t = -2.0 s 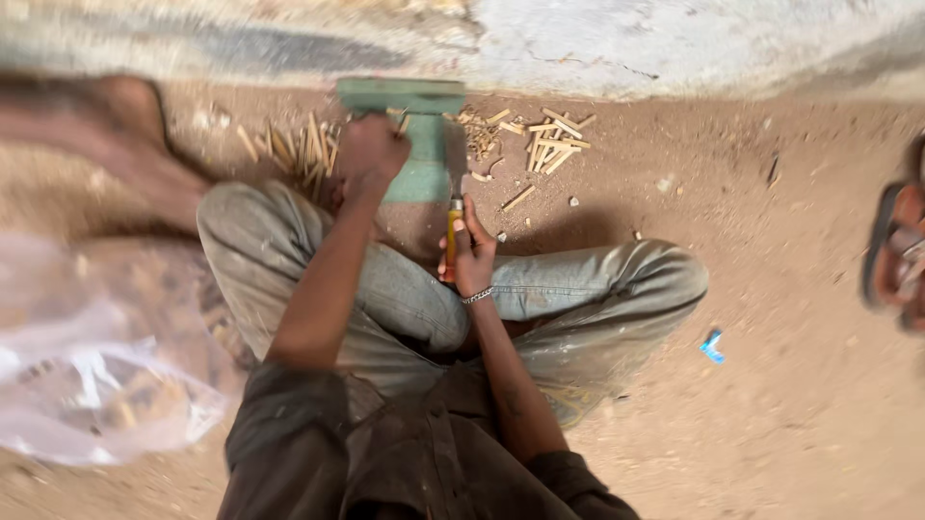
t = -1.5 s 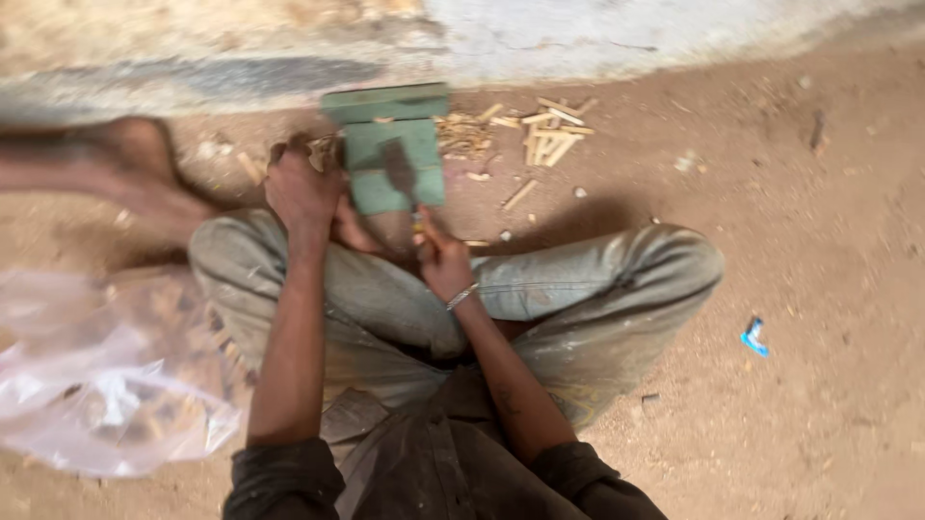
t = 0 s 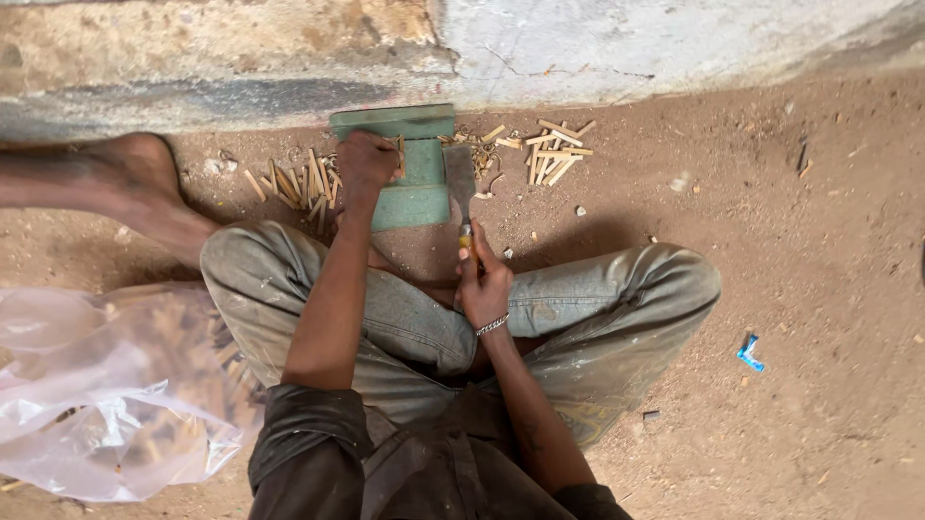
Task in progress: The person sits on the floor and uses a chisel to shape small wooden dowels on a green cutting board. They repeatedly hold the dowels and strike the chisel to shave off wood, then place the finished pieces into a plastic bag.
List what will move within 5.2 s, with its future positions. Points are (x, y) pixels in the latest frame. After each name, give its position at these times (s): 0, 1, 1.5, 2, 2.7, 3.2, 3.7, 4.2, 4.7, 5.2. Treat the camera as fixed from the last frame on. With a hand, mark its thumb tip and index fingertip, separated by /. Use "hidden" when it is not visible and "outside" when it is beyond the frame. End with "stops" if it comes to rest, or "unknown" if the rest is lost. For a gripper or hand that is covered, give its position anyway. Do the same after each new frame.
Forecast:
chisel with yellow-orange handle: (465, 224) (421, 252) (443, 219) (422, 251) (442, 216) (456, 238) (427, 254) (424, 225) (468, 239) (446, 244)
small wooden dowel: (400, 153) (404, 156) (404, 156) (404, 156) (404, 156) (403, 159) (404, 162) (400, 162) (397, 162) (375, 181)
left hand: (393, 148)/(396, 149) (430, 221)/(408, 186) (421, 197)/(411, 169) (430, 237)/(405, 200) (385, 163)/(389, 150) (407, 155)/(402, 159) (435, 239)/(418, 206) (436, 199)/(422, 167) (407, 170)/(399, 157) (370, 194)/(366, 180)
right hand: (463, 252)/(473, 221) (422, 264)/(429, 234) (443, 243)/(450, 213) (423, 271)/(428, 247) (445, 230)/(450, 202) (456, 258)/(463, 229) (426, 272)/(432, 248) (427, 236)/(423, 224) (470, 255)/(473, 227) (447, 260)/(451, 231)

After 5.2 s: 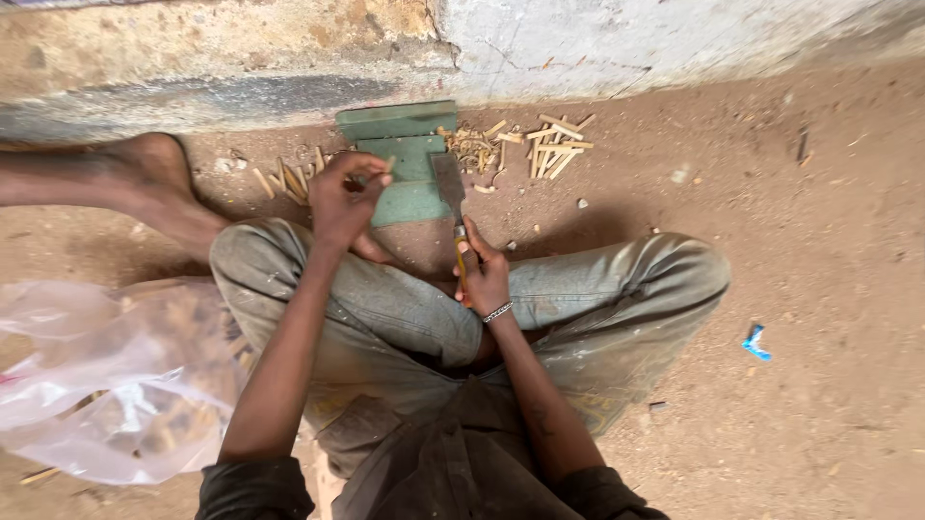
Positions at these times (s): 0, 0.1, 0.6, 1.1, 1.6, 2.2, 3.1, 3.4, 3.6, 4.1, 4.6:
chisel with yellow-orange handle: (460, 230) (456, 231) (435, 233) (434, 231) (469, 223) (445, 239) (453, 201) (480, 224) (467, 228) (445, 241) (440, 206)
small wooden dowel: (389, 168) (355, 168) (514, 154) hidden hidden hidden hidden hidden hidden hidden hidden
small wooden dowel: hidden hidden hidden (482, 153) (410, 152) (420, 147) (424, 146) (422, 142) (420, 146) (419, 148) hidden
left hand: (384, 180)/(380, 166) (354, 185)/(349, 165) (519, 160)/(518, 146) (488, 157)/(483, 140) (416, 146)/(412, 146) (455, 217)/(434, 191) (421, 159)/(420, 144) (431, 148)/(421, 148) (426, 143)/(420, 147) (454, 230)/(440, 206) (458, 203)/(441, 173)
right hand: (461, 245)/(464, 217) (457, 246)/(460, 218) (432, 256)/(431, 238) (437, 255)/(437, 227) (467, 241)/(473, 211) (447, 259)/(450, 233) (455, 214)/(459, 187) (484, 240)/(487, 211) (471, 248)/(473, 220) (450, 262)/(442, 264) (446, 232)/(441, 215)

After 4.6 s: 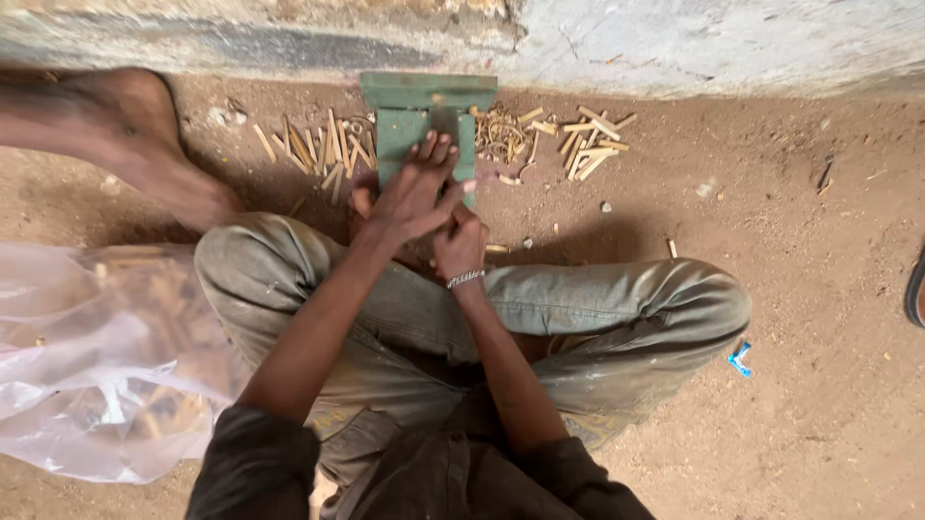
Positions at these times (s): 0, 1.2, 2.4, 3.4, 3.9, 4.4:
chisel with yellow-orange handle: (447, 188) (439, 208) (452, 217) (483, 199) (465, 213) (459, 220)
small wooden dowel: hidden hidden (435, 115) (454, 111) (441, 119) (441, 119)
left hand: (466, 188)/(451, 150) (552, 113)/(561, 99) (439, 177)/(435, 156) (455, 113)/(438, 116) (426, 102)/(426, 100) (476, 212)/(443, 170)
right hand: (451, 217)/(447, 197) (440, 250)/(431, 252) (451, 239)/(458, 205) (485, 214)/(490, 184) (465, 231)/(471, 198) (461, 248)/(454, 245)

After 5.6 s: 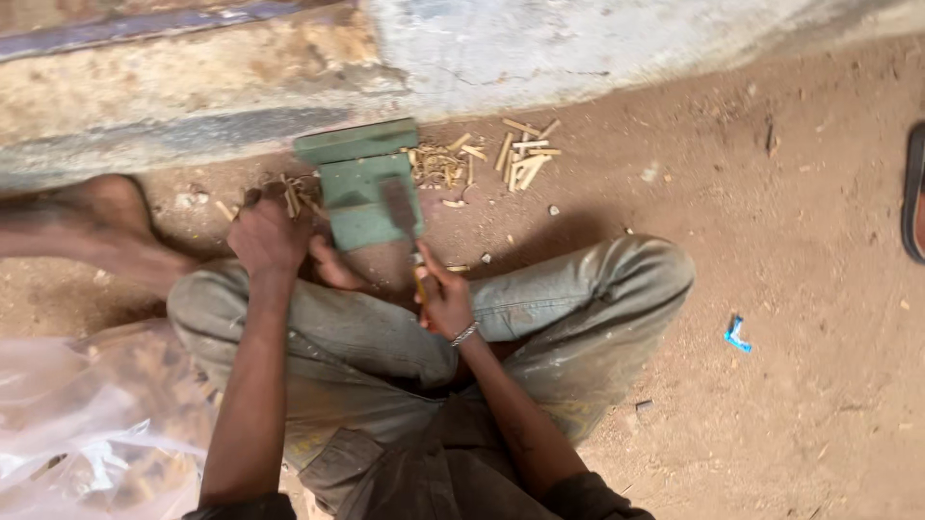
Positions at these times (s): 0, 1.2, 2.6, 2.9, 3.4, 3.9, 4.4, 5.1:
chisel with yellow-orange handle: (416, 254) (407, 249) (418, 252) (421, 253) (411, 218) (443, 240) (417, 249) (418, 241)
left hand: (311, 209)/(290, 206) (503, 131)/(491, 142) (415, 223)/(394, 199) (423, 232)/(399, 202) (399, 184)/(389, 154) (394, 155)/(382, 153) (396, 219)/(399, 204) (425, 237)/(411, 205)
right hand: (419, 273)/(418, 243) (403, 272)/(405, 231) (418, 271)/(421, 240) (421, 274)/(421, 246) (407, 223)/(406, 195) (446, 253)/(446, 223) (419, 263)/(422, 233) (422, 254)/(418, 239)

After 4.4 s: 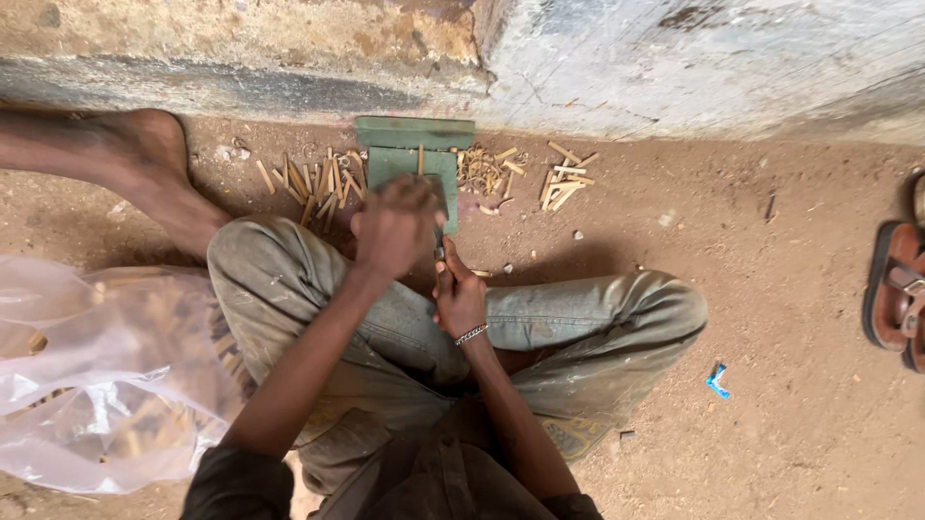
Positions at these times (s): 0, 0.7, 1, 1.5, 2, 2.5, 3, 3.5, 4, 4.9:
chisel with yellow-orange handle: (439, 250) (438, 243) (433, 218) (458, 238) (427, 244) (428, 242) (428, 237) (456, 244) (449, 247) (432, 223)
small wooden dowel: (421, 160) (421, 160) (414, 161) (404, 161) (501, 191) hidden hidden hidden hidden hidden
small wooden dowel: hidden hidden hidden hidden hidden hidden (530, 186) (419, 158) stops
left hand: (425, 217)/(429, 204) (446, 240)/(436, 207) (444, 195)/(438, 163) (405, 162)/(397, 159) (507, 196)/(504, 184) (515, 203)/(513, 194) (515, 199)/(521, 180) (421, 166)/(415, 162) (417, 178)/(419, 176) (446, 204)/(434, 173)
right hand: (439, 264)/(446, 236) (441, 256)/(439, 241) (435, 229)/(433, 199) (457, 253)/(455, 231) (424, 266)/(428, 230) (420, 248)/(428, 216) (423, 261)/(430, 225) (455, 261)/(461, 233) (449, 265)/(453, 236) (432, 240)/(429, 219)

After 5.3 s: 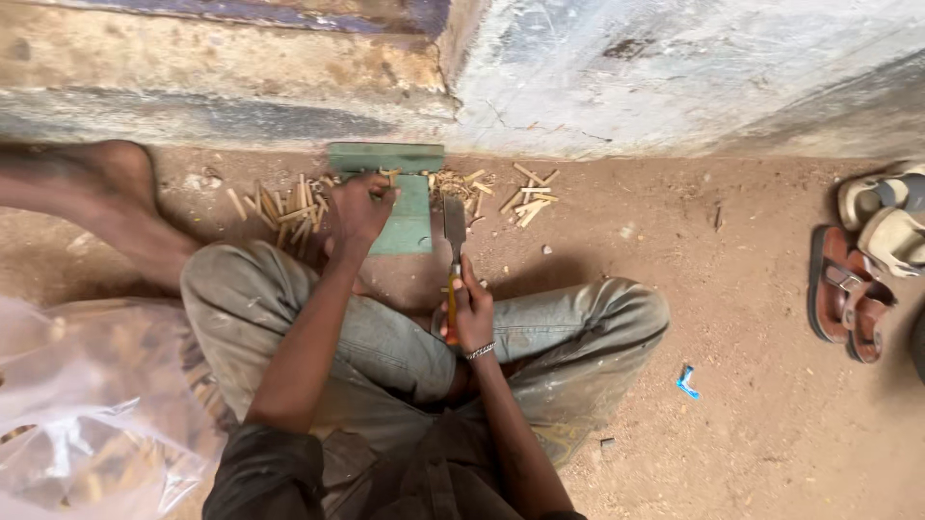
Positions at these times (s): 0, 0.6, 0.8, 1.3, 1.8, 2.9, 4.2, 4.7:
chisel with yellow-orange handle: (455, 269) (419, 269) (410, 273) (405, 244) (435, 253) (451, 255) (442, 257) (443, 258)
small wooden dowel: (387, 188) (388, 180) (388, 180) (388, 180) (387, 189) (392, 214) (397, 312) (392, 353)
left hand: (394, 192)/(389, 183) (380, 191)/(384, 192) (410, 257)/(395, 226) (418, 228)/(395, 193) (399, 186)/(390, 179) (372, 216)/(376, 202) (366, 318)/(378, 309) (367, 363)/(375, 352)
right hand: (456, 280)/(463, 253) (420, 284)/(424, 254) (410, 291)/(413, 264) (407, 264)/(402, 243) (439, 264)/(441, 238) (453, 268)/(458, 244) (439, 272)/(449, 246) (442, 272)/(451, 244)

